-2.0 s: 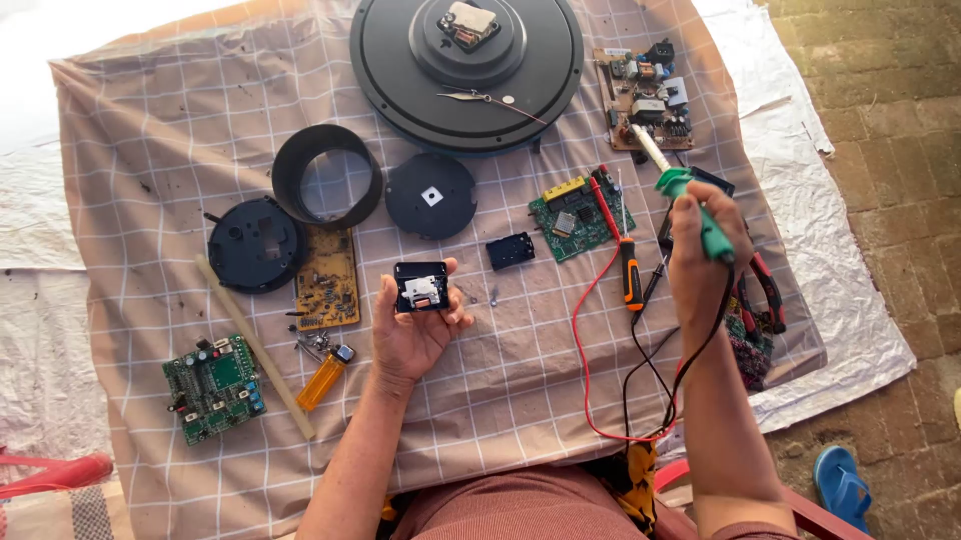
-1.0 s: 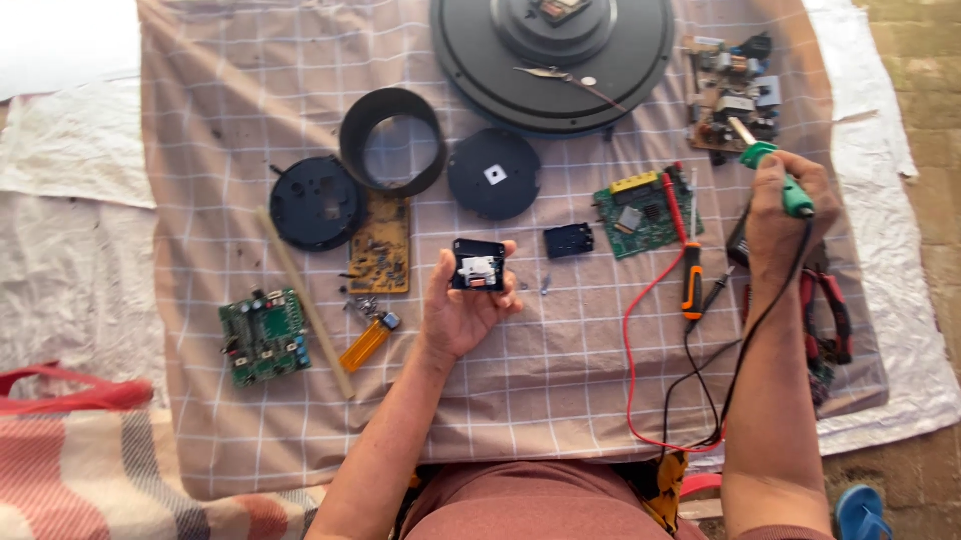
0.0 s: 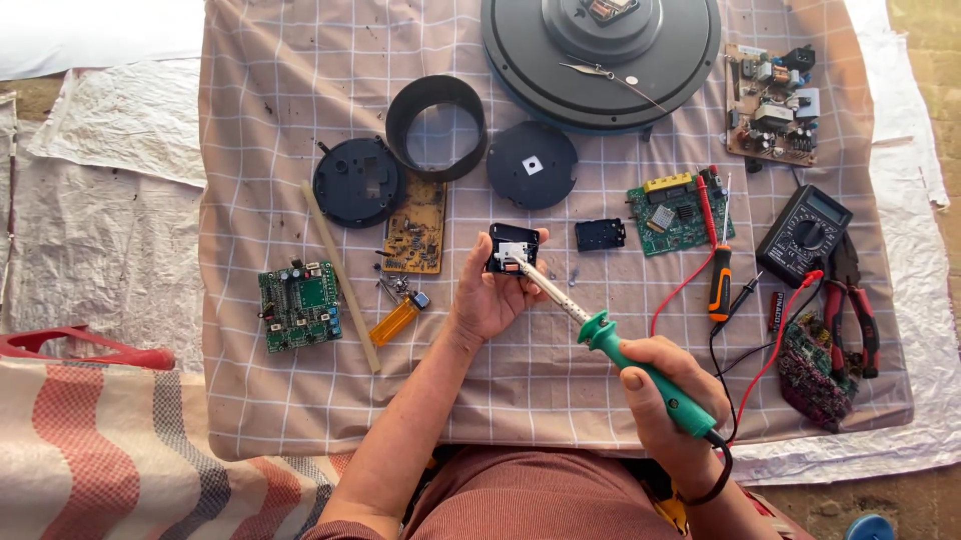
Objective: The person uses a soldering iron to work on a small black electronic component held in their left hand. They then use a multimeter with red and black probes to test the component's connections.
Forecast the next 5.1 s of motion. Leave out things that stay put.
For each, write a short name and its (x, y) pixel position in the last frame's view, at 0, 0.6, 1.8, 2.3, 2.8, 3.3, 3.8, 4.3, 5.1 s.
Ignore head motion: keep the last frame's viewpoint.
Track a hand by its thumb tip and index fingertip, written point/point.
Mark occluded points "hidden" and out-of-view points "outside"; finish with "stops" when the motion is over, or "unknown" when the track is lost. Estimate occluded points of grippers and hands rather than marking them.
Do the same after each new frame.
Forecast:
green-handled soldering iron: (608, 339) (592, 340) (670, 324) (826, 213) (806, 188) (798, 185) (791, 185) (784, 187) (782, 186)
right hand: (632, 375)/(627, 353) (615, 374)/(612, 353) (689, 359)/(687, 337) (841, 219)/(838, 218) (819, 189)/(817, 192) (804, 185)/(807, 188) (796, 190)/(801, 190) (785, 193)/(792, 191) (781, 194)/(786, 190)

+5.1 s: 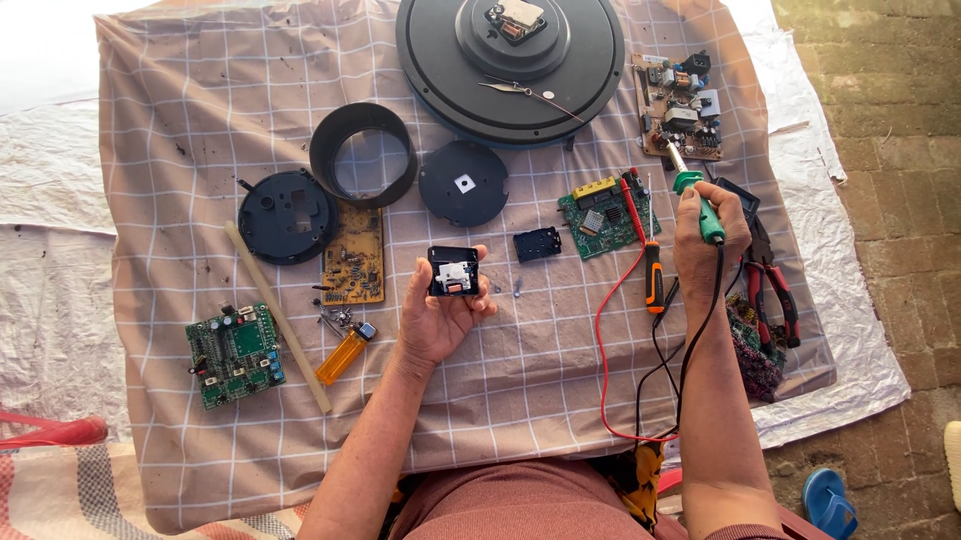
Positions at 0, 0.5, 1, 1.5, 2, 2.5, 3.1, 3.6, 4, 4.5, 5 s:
green-handled soldering iron: (691, 185) (696, 258) (549, 347) (529, 344) (527, 342) (524, 342) (524, 340) (629, 282) (729, 203) (720, 195) (723, 204)
right hand: (690, 192)/(695, 188) (720, 291)/(722, 275) (572, 380)/(571, 358) (550, 377)/(550, 355) (547, 375)/(547, 351) (542, 374)/(544, 351) (540, 375)/(541, 347) (654, 308)/(649, 295) (741, 209)/(743, 208) (725, 199)/(730, 198) (732, 217)/(735, 210)

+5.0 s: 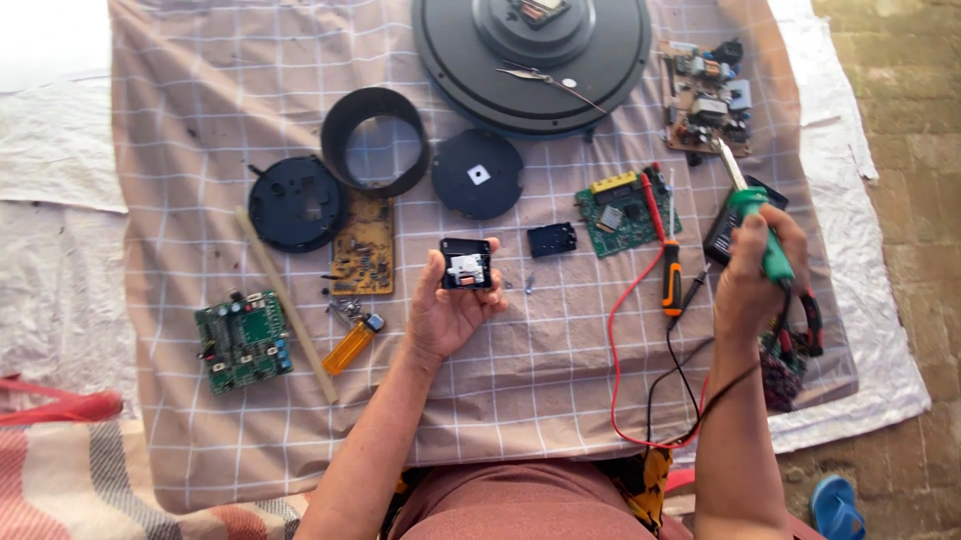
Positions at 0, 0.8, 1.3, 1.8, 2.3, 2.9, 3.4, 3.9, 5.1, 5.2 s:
green-handled soldering iron: (751, 204) (587, 338) (581, 338) (580, 336) (730, 256) (784, 158) (777, 153) (772, 155) (612, 307) (604, 311)
right hand: (761, 218)/(763, 211) (627, 354)/(614, 342) (615, 350)/(603, 342) (607, 345)/(600, 333) (768, 266)/(747, 268) (802, 155)/(792, 160) (792, 148)/(787, 150) (788, 150)/(783, 154) (670, 300)/(637, 297) (658, 304)/(628, 300)

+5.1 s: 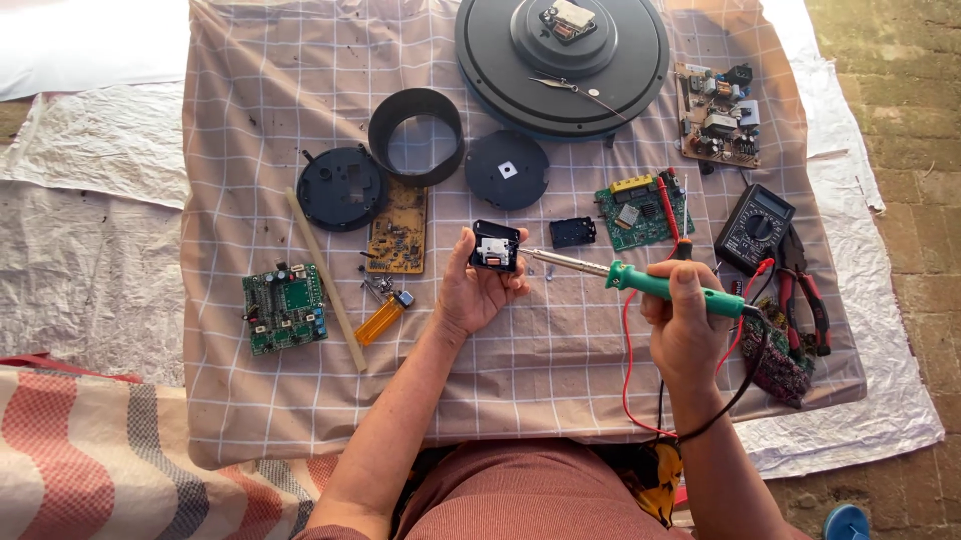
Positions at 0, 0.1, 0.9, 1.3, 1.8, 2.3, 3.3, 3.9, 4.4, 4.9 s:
green-handled soldering iron: (632, 278) (624, 281) (607, 272) (613, 248) (612, 240) (675, 226) (654, 203) (647, 205) (641, 202) (758, 176)
small black clock mechanism with white insert and copper coil: (494, 246) (495, 248) (489, 257) (490, 256) (483, 254) (504, 244) (498, 226) stops
left hand: (462, 230)/(524, 232) (462, 232)/(523, 233) (462, 242)/(522, 247) (464, 239)/(521, 244) (448, 237)/(513, 238) (474, 223)/(532, 233) (468, 205)/(530, 215) stops
right hand: (686, 269)/(655, 270) (675, 272)/(647, 273) (597, 274)/(611, 254) (615, 238)/(614, 231) (609, 229)/(589, 218) (701, 215)/(658, 213) (676, 187)/(632, 187) (664, 187)/(627, 191) (655, 184)/(619, 191) (774, 160)/(753, 162)

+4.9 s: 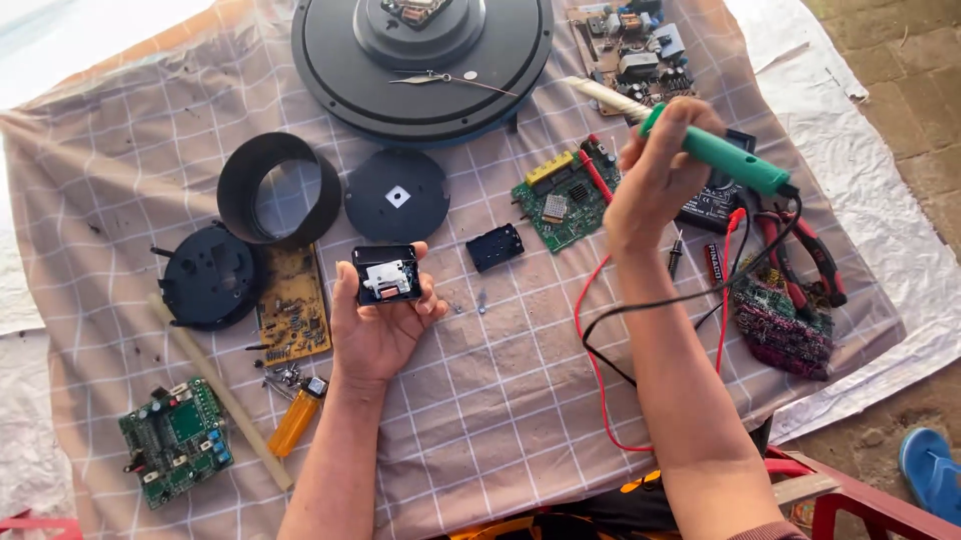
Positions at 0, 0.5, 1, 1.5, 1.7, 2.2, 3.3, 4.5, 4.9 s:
green-handled soldering iron: (673, 131) (698, 123) (697, 123) (697, 123) (696, 121) (686, 122) (542, 214) (557, 209) (549, 207)
right hand: (685, 105)/(664, 113) (702, 101)/(690, 110) (705, 100)/(692, 110) (698, 99)/(692, 111) (699, 98)/(694, 112) (693, 101)/(682, 119) (538, 190)/(513, 203) (560, 188)/(532, 197) (545, 184)/(520, 198)

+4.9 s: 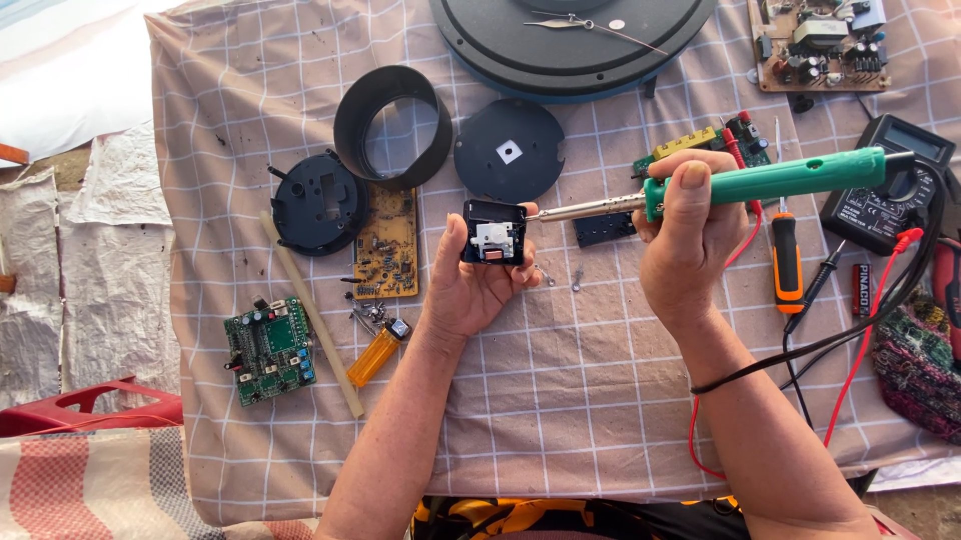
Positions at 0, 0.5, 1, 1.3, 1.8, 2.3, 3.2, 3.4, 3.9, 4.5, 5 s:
green-handled soldering iron: (697, 192) (863, 133) (928, 117) (907, 115) (900, 118) (897, 117) (883, 129) (859, 131) (853, 130) (812, 149) (688, 204)
right hand: (704, 165)/(659, 176) (904, 107)/(856, 101) (957, 88)/(915, 106) (928, 89)/(893, 96) (911, 93)/(890, 102) (906, 91)/(885, 102) (887, 104)/(845, 127) (860, 106)/(823, 137) (864, 105)/(836, 138) (850, 121)/(792, 145) (715, 183)/(657, 188)

